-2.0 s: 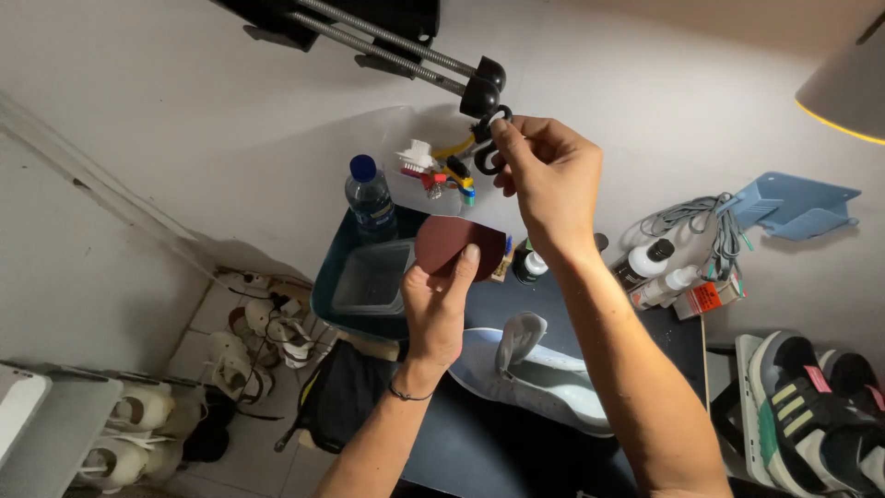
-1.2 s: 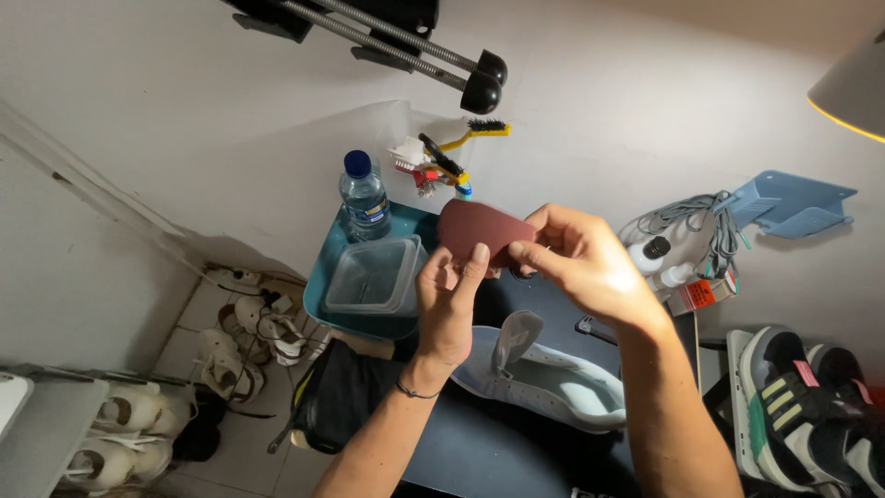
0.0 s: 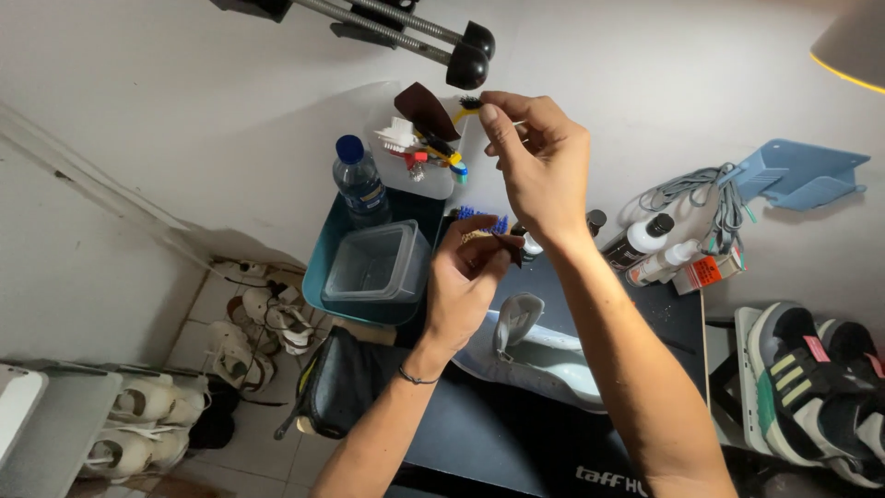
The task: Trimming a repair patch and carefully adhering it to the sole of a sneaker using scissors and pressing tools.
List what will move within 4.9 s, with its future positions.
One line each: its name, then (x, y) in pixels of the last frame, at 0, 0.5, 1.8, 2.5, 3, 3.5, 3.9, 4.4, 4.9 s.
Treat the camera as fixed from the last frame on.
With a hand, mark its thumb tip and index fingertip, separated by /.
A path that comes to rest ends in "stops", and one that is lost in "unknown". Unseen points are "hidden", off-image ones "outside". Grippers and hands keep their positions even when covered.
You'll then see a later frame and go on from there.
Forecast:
small sandpaper piece: (510, 245) (550, 248) (646, 371) (673, 351) (610, 386) hidden hidden hidden hidden
light blue sneaker with loose white sole: (532, 360) (532, 360) (576, 366) (568, 348) (571, 343) (570, 339) stops
left hand: (506, 254)/(500, 223) (535, 246)/(535, 235) (639, 388)/(612, 378) (593, 390)/(580, 360) (599, 371)/(587, 358) (589, 365)/(580, 353) stops
right hand: (487, 109)/(482, 100) (562, 254)/(557, 246) (659, 379)/(653, 377) (680, 367)/(675, 361) (615, 390)/(614, 389) (577, 368)/(574, 361) (567, 369)/(561, 364) (576, 365)/(568, 358) (591, 364)/(591, 352)

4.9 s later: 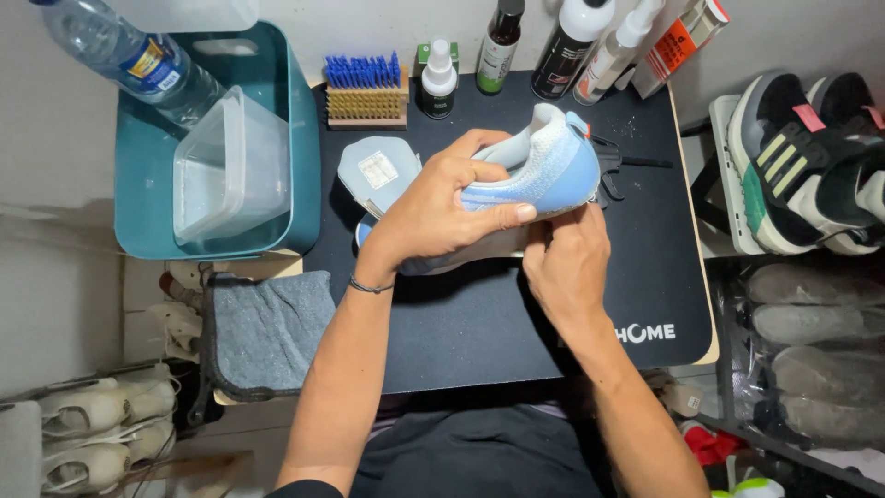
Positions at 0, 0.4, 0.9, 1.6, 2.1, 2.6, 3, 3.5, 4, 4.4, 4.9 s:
light blue sneaker with loose white sole: (503, 191) (508, 192) (506, 193) (506, 198) (508, 203) (509, 207) (509, 208) (509, 210) (510, 212) (513, 211) (508, 198)
left hand: (528, 220)/(517, 207) (531, 221)/(516, 208) (533, 224)/(520, 207) (531, 224)/(516, 207) (534, 227)/(513, 212) (533, 223)/(514, 213) (534, 227)/(513, 215) (535, 228)/(514, 216) (535, 231)/(514, 219) (538, 230)/(516, 220) (524, 210)/(499, 205)
right hand: (547, 220)/(543, 205) (552, 224)/(549, 208) (516, 236)/(517, 234) (510, 237)/(508, 232) (557, 226)/(552, 218) (524, 237)/(526, 224) (524, 250)/(518, 241) (526, 240)/(520, 239) (544, 225)/(542, 222) (550, 232)/(544, 227) (600, 197)/(594, 185)

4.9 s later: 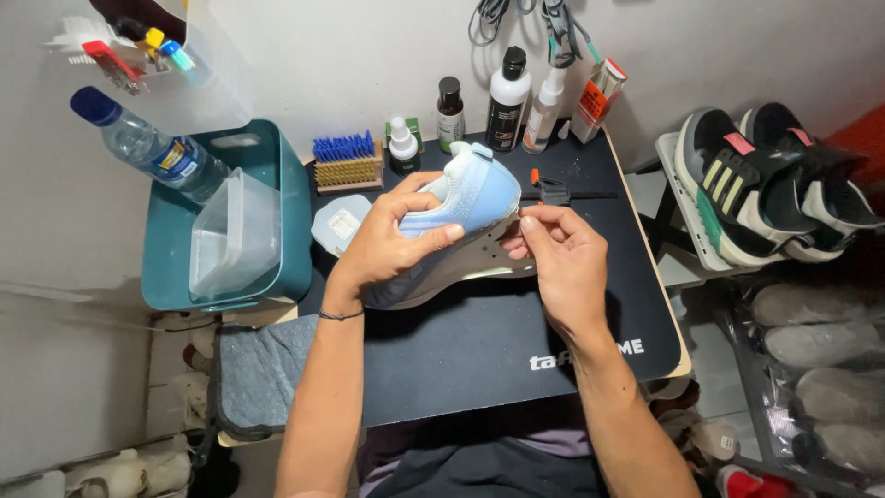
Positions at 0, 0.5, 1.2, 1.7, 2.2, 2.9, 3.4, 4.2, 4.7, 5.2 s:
small sandpaper piece: (520, 214) (513, 172) (503, 175) (534, 217) (537, 144) (474, 262) (479, 232) (454, 235) (459, 234) (576, 154)
light blue sneaker with loose white sole: (448, 228) (434, 217) (442, 219) (444, 225) (435, 245) (440, 254) (435, 242) (434, 241) (425, 246) (440, 239)
left hand: (461, 236)/(443, 235) (439, 208)/(427, 223) (450, 215)/(433, 224) (460, 225)/(441, 231) (402, 247)/(407, 239) (408, 223)/(410, 225) (404, 208)/(425, 217) (419, 222)/(402, 229) (422, 229)/(393, 247) (438, 234)/(438, 239)
right hand: (526, 221)/(523, 212) (527, 174)/(535, 152) (502, 183)/(512, 169) (536, 203)/(550, 176) (547, 153)/(550, 143) (487, 262)/(482, 248) (482, 234)/(482, 232) (461, 237)/(479, 232) (464, 225)/(486, 223) (590, 141)/(612, 153)

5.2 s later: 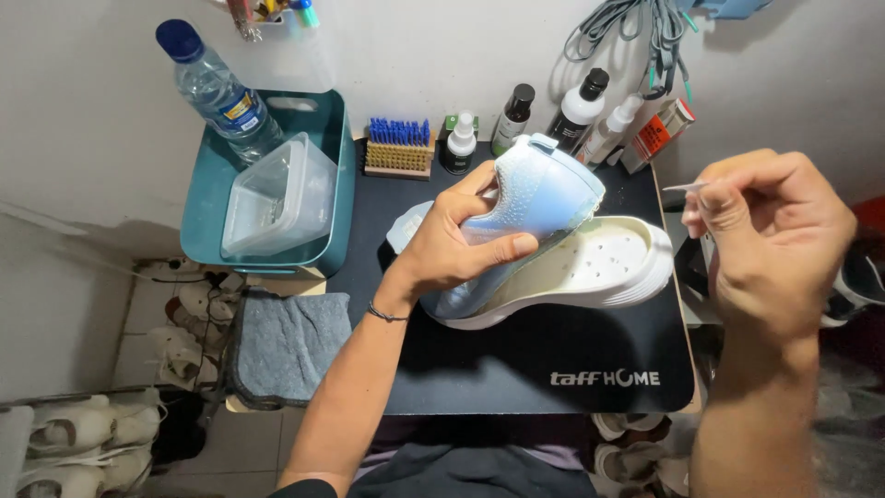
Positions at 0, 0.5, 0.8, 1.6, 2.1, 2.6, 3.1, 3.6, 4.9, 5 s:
small sandpaper piece: (683, 187) (613, 248) (606, 212) (578, 227) (598, 235) (590, 229) (586, 237) (596, 223) stops
light blue sneaker with loose white sole: (528, 243) (544, 243) (539, 240) (534, 238) (555, 248) (536, 243) (539, 244) (538, 246) (542, 247) (545, 247)
left hand: (532, 239)/(521, 243) (564, 235)/(534, 246) (556, 229)/(537, 237) (552, 224)/(530, 242) (574, 245)/(556, 248) (544, 236)/(528, 251) (550, 233)/(530, 253) (548, 238)/(528, 258) (555, 239)/(529, 260) (560, 240)/(532, 260)
right hand: (704, 177)/(721, 193) (623, 252)/(631, 240) (618, 225)/(616, 222) (587, 232)/(582, 225) (593, 242)/(590, 238) (595, 236)/(592, 229) (593, 242)/(588, 239) (601, 231)/(597, 224) (608, 232)/(604, 224) (612, 228)/(608, 223)

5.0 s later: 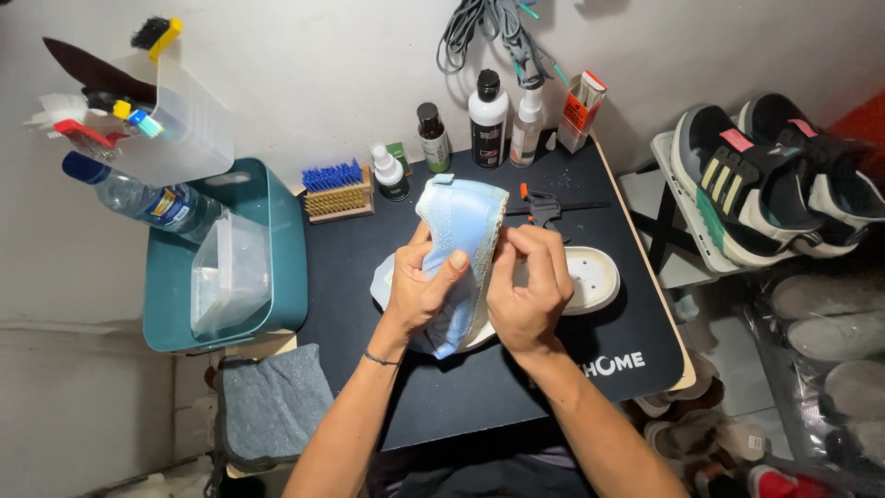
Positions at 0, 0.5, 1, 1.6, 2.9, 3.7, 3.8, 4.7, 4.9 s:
small sandpaper piece: (502, 234) (495, 242) (493, 244) (485, 259) (488, 254) (497, 228) (499, 227) (492, 241) (501, 243)
left hand: (473, 256)/(457, 281) (463, 253)/(449, 280) (462, 253)/(446, 283) (455, 249)/(442, 281) (456, 257)/(448, 285) stops
right hand: (514, 235)/(506, 232) (503, 246)/(496, 245) (503, 248)/(494, 248) (492, 260)/(485, 261) (496, 255)/(488, 255) (509, 235)/(501, 221) (507, 239)/(499, 223) (505, 241)/(496, 232) (508, 248)/(506, 242)

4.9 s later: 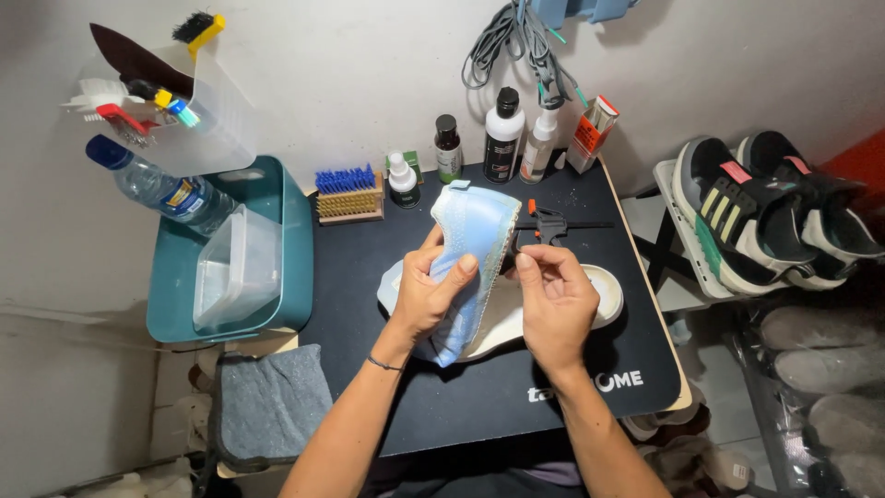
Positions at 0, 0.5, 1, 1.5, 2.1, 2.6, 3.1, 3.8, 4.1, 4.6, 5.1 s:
small sandpaper piece: (517, 252) (533, 258) (525, 253) (523, 223) (516, 232) (508, 235) (510, 232) (491, 273) (524, 240) (578, 254) (543, 264)
left hand: (477, 262)/(468, 282) (469, 258)/(463, 279) (470, 258)/(465, 279) (469, 259)/(464, 277) (477, 262)/(468, 282) (467, 260)/(464, 280) (469, 259)/(464, 279) (457, 256)/(453, 279) (487, 263)/(476, 284) (492, 267)/(482, 276) (496, 278)/(479, 281)
right hand: (523, 258)/(521, 251) (533, 266)/(544, 278) (527, 258)/(530, 239) (519, 222)/(527, 214) (522, 234)/(517, 234) (520, 232)/(513, 236) (516, 231)/(510, 233) (495, 271)/(490, 276) (529, 246)/(524, 248) (582, 254)/(580, 255) (533, 288)/(530, 287)

